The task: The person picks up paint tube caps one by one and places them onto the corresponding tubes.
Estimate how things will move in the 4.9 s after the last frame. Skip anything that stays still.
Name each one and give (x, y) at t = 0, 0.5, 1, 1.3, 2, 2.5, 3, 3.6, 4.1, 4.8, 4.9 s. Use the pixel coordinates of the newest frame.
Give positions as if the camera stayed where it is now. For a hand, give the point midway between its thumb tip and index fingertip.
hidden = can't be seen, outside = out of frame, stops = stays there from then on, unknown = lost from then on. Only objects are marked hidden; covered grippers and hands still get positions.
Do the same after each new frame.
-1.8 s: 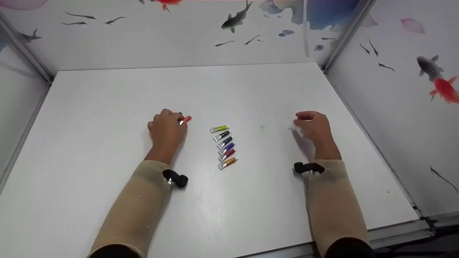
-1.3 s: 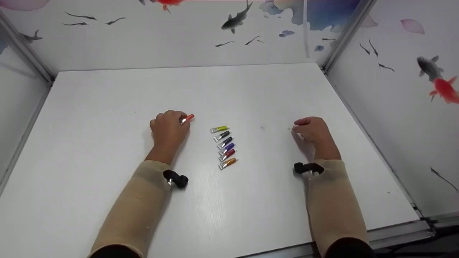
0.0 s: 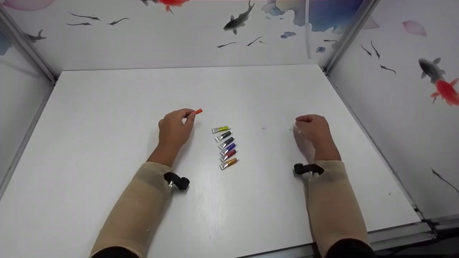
orange paint tube: (196, 113) (206, 112) (214, 112) (217, 113) (223, 118) stops
left hand: (199, 115) (208, 112) (216, 112) (218, 114) (226, 119) stops
right hand: (299, 122) (280, 112) (265, 109) (260, 108) (248, 111) (241, 113) (238, 114) stops

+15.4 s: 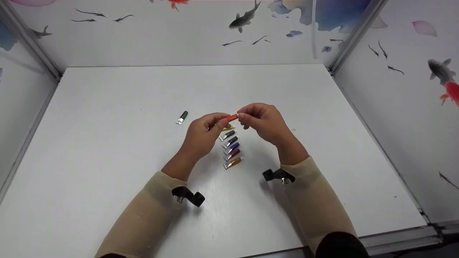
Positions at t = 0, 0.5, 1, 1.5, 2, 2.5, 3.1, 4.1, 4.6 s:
orange paint tube: (231, 118) (231, 117) (230, 117) (230, 118) (231, 119) (231, 119) (231, 118) (227, 120) (218, 120)
small white cap: (239, 115) (238, 115) (239, 114) (239, 115) (238, 116) hidden hidden hidden (229, 117)
left hand: (233, 120) (232, 120) (231, 120) (232, 120) (232, 120) (232, 121) (232, 120) (231, 121) (222, 122)

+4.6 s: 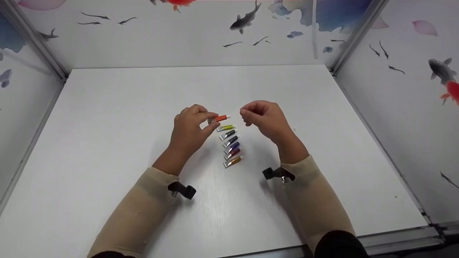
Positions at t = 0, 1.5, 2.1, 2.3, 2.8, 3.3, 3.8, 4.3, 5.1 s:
orange paint tube: (218, 119) (206, 131) stops
small white cap: (229, 117) (215, 130) stops
left hand: (222, 121) (209, 133) (210, 133) (210, 133) (209, 132) (210, 132) (205, 123) (191, 117) (188, 118)

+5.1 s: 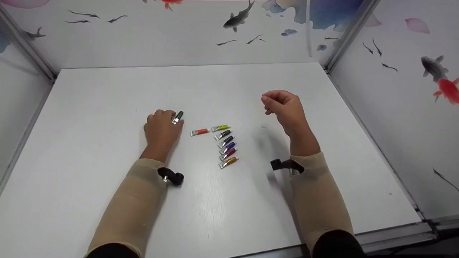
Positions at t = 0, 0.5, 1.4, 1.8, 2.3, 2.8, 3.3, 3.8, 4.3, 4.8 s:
dark green paint tube: (178, 118) (178, 118) (182, 117) (186, 113) (190, 113) (190, 113) (189, 112) (190, 111) (191, 109) (193, 107)
left hand: (182, 119) (182, 120) (184, 118) (188, 116) (192, 116) (194, 115) (193, 114) (193, 113) (194, 110) (196, 108)
right hand: (266, 100) (282, 95) (290, 102) (288, 112) (291, 121) (293, 125) (292, 128) (291, 127) (281, 112) (275, 106)

